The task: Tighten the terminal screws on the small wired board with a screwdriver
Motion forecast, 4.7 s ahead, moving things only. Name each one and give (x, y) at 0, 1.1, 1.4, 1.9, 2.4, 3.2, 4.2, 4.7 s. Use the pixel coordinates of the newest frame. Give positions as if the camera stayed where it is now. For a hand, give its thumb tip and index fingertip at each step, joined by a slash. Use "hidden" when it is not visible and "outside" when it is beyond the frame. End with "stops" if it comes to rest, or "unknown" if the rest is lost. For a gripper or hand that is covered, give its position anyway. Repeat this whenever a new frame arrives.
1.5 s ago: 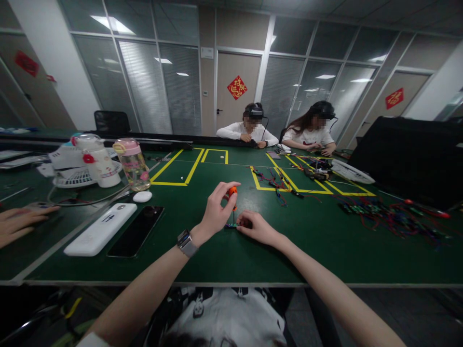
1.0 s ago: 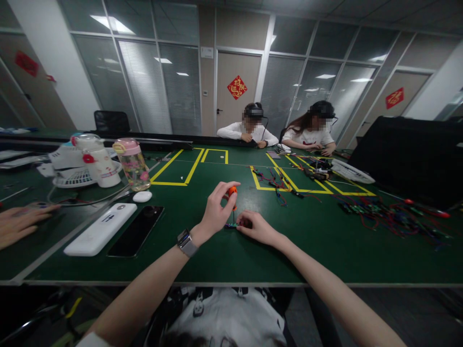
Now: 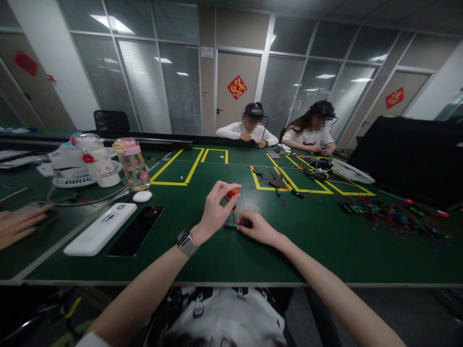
left hand: (237, 195)/(241, 188) (235, 193)/(241, 188) (231, 192)/(240, 186) (236, 194)/(242, 188) (239, 195)/(242, 188) (185, 209)/(178, 195) (188, 225)/(178, 210) (187, 226)/(177, 212)
right hand: (239, 228)/(237, 225) (239, 228)/(237, 226) (239, 228)/(237, 226) (239, 228)/(237, 226) (235, 217)/(238, 203) (233, 207)/(234, 184) (237, 207)/(240, 184) (237, 207)/(240, 184)

